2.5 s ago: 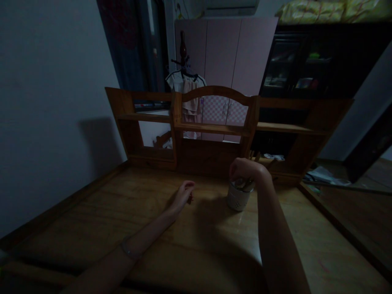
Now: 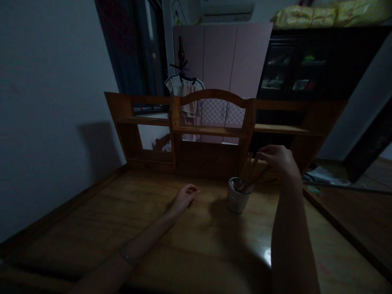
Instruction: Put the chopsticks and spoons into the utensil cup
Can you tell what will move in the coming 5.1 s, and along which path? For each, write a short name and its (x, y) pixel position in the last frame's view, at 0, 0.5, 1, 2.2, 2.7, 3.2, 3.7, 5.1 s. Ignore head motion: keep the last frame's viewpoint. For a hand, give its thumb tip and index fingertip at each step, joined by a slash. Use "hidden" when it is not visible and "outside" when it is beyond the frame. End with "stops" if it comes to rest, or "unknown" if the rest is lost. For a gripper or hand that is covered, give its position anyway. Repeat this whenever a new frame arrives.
right hand: (260, 154)/(259, 153) (257, 156)/(257, 154) (259, 156)/(258, 154) (258, 156)/(258, 155) (257, 151)/(258, 151) (255, 149)/(256, 154) (255, 150)/(255, 154) (247, 152)/(247, 152)

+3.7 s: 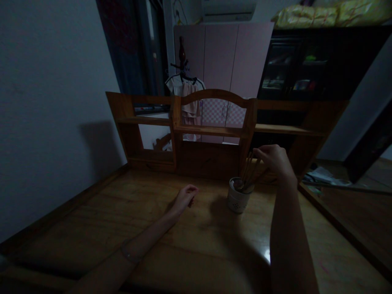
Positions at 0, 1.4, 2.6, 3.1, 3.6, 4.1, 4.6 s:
perforated metal utensil cup: (238, 197) (238, 197) (238, 197) (238, 197) (238, 197) (232, 193) (209, 204)
bunch of chopsticks and spoons: (248, 174) (246, 174) (249, 176) (249, 176) (249, 176) (236, 172) (208, 175)
left hand: (198, 191)/(197, 191) (198, 191)/(197, 191) (198, 190)/(196, 190) (196, 186)/(191, 196) (193, 182)/(190, 194) (198, 183)/(198, 179) (196, 195)/(205, 179)
right hand: (255, 150)/(255, 154) (248, 152)/(248, 152) (295, 128)/(288, 129) unknown

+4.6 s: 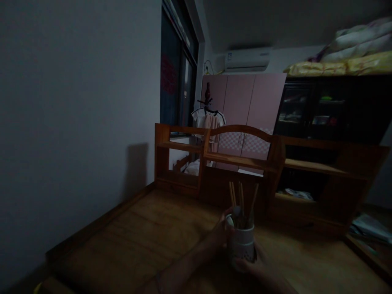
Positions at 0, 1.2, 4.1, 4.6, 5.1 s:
perforated metal utensil cup: (241, 244) (233, 245) (239, 226) stops
bunch of chopsticks and spoons: (241, 208) (214, 212) (211, 218) stops
left hand: (233, 230)/(237, 213) (222, 211)/(231, 217) unknown
right hand: (238, 260)/(234, 233) (235, 257)/(236, 233) (252, 241)/(248, 223) stops

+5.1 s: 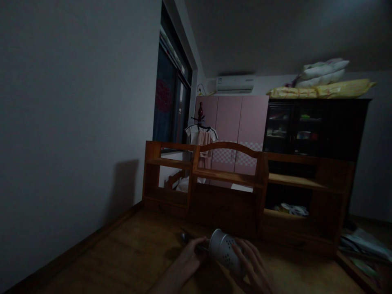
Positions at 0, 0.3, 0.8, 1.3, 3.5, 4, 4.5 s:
perforated metal utensil cup: (225, 251) (225, 251) (222, 254) (219, 257) (232, 252) (240, 245) (245, 243)
bunch of chopsticks and spoons: (195, 242) (195, 241) (194, 238) (189, 234) hidden (143, 252) (143, 252)
left hand: (207, 240)/(206, 238) (208, 237)/(206, 238) (206, 235)/(205, 234) (197, 230)/(198, 234) unknown
right hand: (238, 268)/(233, 247) (238, 268)/(232, 247) (237, 271)/(229, 249) (233, 278)/(225, 251) (240, 269)/(243, 242) (242, 261)/(253, 237) (244, 263)/(255, 239)

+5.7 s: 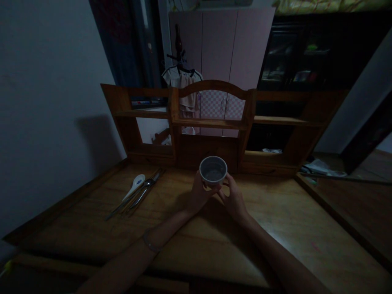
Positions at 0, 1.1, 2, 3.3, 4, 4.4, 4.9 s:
left hand: (219, 185)/(210, 173) (214, 180)/(217, 181) (217, 184)/(217, 180) (217, 183)/(216, 179) (217, 184)/(216, 178) (216, 183)/(217, 180) (215, 182)/(217, 181)
right hand: (217, 189)/(223, 171) (225, 181)/(225, 173) (223, 183)/(225, 173) (223, 183)/(224, 174) (223, 184)/(225, 175) (224, 183)/(225, 175) (226, 182)/(225, 175)

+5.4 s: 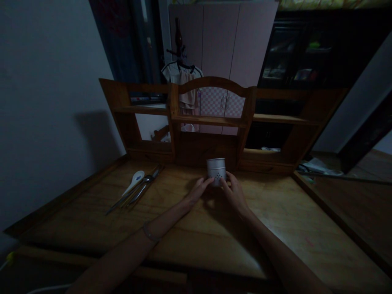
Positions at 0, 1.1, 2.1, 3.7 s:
right hand: (223, 179)/(224, 172) (221, 181)/(223, 170) (220, 182)/(223, 170) (237, 175)/(235, 177)

